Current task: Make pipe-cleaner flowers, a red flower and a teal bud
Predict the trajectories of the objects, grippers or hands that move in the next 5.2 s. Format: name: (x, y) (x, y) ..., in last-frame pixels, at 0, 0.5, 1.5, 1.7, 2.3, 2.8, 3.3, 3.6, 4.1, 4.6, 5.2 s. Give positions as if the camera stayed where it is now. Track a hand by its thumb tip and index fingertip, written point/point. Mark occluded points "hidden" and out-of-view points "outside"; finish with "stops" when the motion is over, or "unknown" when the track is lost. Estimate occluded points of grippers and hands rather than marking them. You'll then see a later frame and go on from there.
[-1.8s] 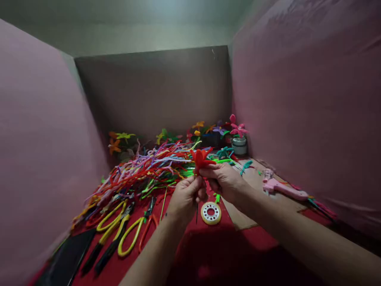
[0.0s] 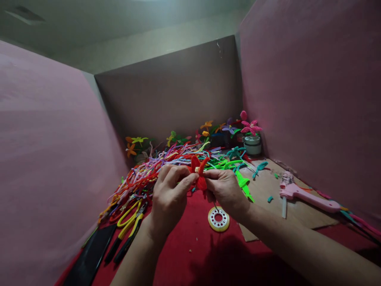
red pipe-cleaner flower: (199, 171) (203, 174) (205, 179) (204, 179) (204, 180) (203, 180) (201, 187) (203, 192) (200, 202) (199, 190) (206, 180)
left hand: (193, 180)/(202, 177) (195, 191)/(195, 172) (191, 190)/(200, 185) (192, 190)/(200, 187) (191, 192)/(198, 189) (158, 179)/(164, 182) (193, 176)/(191, 176) (190, 177)/(192, 178) (208, 181)/(204, 190) (186, 172)/(186, 168) (182, 180)/(182, 176)
right hand: (195, 177)/(194, 182) (200, 178)/(201, 190) (205, 185)/(209, 197) (205, 186)/(209, 197) (204, 187)/(210, 198) (205, 187)/(214, 198) (203, 194)/(210, 203) (201, 197)/(206, 205) (208, 206)/(214, 218) (202, 196)/(210, 206) (203, 185)/(205, 194)

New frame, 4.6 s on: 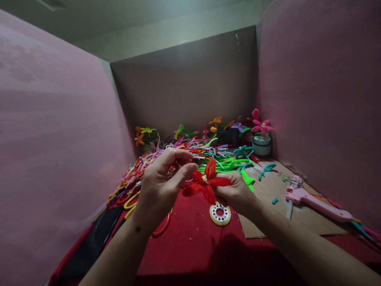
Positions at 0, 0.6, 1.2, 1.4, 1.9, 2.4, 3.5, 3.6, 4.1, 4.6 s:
red pipe-cleaner flower: (206, 181) (213, 174) (207, 174) (207, 174) (209, 174) (199, 169) (184, 154) (183, 154) (185, 159) (196, 163)
roll of clear yellowish tape: (220, 213) (220, 213) (220, 213) (220, 213) (220, 213) (220, 213) (219, 212) (219, 210) (212, 179) (218, 181)
left hand: (196, 162)/(195, 159) (189, 170)/(189, 167) (209, 181)/(208, 180) (210, 180)/(209, 182) (214, 183)/(211, 186) (205, 175)/(204, 174) (187, 158)/(188, 157) (186, 158)/(187, 157) (188, 162)/(191, 161) (198, 167)/(203, 165)
right hand: (207, 188)/(215, 198) (210, 178)/(211, 186) (208, 183)/(210, 187) (209, 183)/(210, 185) (209, 184)/(206, 180) (204, 182)/(205, 182) (220, 227)/(209, 202) (218, 221)/(209, 198) (213, 177)/(205, 169) (214, 178)/(207, 170)

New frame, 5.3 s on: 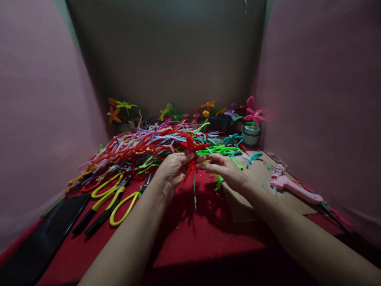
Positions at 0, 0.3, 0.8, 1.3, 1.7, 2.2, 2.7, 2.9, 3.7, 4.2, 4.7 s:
red pipe-cleaner flower: (191, 149) (193, 150) (193, 152) (202, 156) (208, 157) (209, 156) (207, 156) (208, 156) (214, 160) (215, 155) (213, 153)
roll of clear yellowish tape: (212, 171) (214, 178) (223, 179) (225, 179) (227, 180) (226, 181) (221, 182) (222, 181) (223, 183) (223, 181) (225, 180)
left hand: (196, 157)/(200, 153) (198, 157)/(200, 155) (196, 157)/(200, 156) (205, 164)/(209, 163) (210, 166)/(212, 165) (212, 165)/(209, 166) (209, 162)/(208, 166) (211, 162)/(208, 166) (213, 165)/(210, 174) (212, 168)/(214, 170) (209, 164)/(212, 167)
right hand: (205, 166)/(200, 161) (207, 170)/(202, 167) (206, 163)/(212, 169) (208, 164)/(206, 167) (210, 163)/(211, 167) (210, 161)/(209, 165) (208, 163)/(206, 167) (209, 164)/(210, 166) (212, 166)/(214, 166) (212, 161)/(214, 159) (214, 160)/(215, 159)

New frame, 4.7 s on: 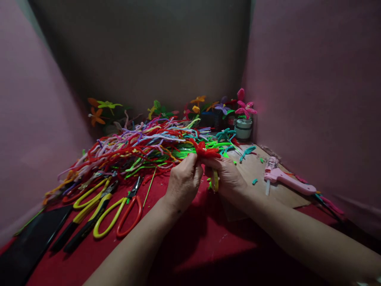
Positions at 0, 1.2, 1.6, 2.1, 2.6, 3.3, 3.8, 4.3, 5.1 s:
red pipe-cleaner flower: (202, 152) (202, 152) (203, 152) (202, 149) (202, 153) (204, 148) (206, 153) (208, 149) (209, 146)
left hand: (199, 163)/(202, 166) (203, 159)/(201, 164) (197, 165)/(201, 166) (205, 160)/(202, 166) (202, 165)/(202, 168) (204, 164)/(204, 167) (199, 168)/(199, 178) (201, 163)/(203, 167) (207, 164)/(205, 167)
right hand: (203, 159)/(204, 158) (204, 163)/(205, 160) (202, 162)/(204, 159) (205, 161)/(204, 158) (203, 165)/(201, 162) (204, 157)/(202, 155) (202, 165)/(204, 168) (205, 155)/(204, 158) (206, 155)/(206, 153)

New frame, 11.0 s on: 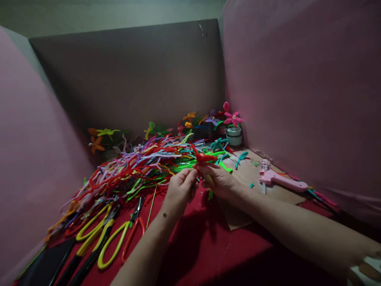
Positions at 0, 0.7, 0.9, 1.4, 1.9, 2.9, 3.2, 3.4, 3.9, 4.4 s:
red pipe-cleaner flower: (201, 159) (200, 158) (198, 158) (199, 158) (199, 159) (187, 172) (189, 170) (189, 170) (194, 175) (195, 199)
left hand: (199, 173)/(200, 177) (198, 171)/(195, 178) (199, 172)/(199, 178) (199, 172)/(199, 179) (193, 171)/(192, 174) (198, 182)/(195, 192) (197, 183)/(192, 188) (198, 183)/(191, 195) (191, 186)/(186, 191) (200, 190)/(202, 188)
right hand: (199, 167)/(196, 167) (198, 170)/(197, 170) (199, 171)/(198, 173) (197, 169)/(194, 169) (196, 168)/(193, 170) (193, 177)/(193, 186) (192, 177)/(193, 185) (192, 177)/(191, 182) (195, 183)/(196, 188) (195, 201)/(194, 210)

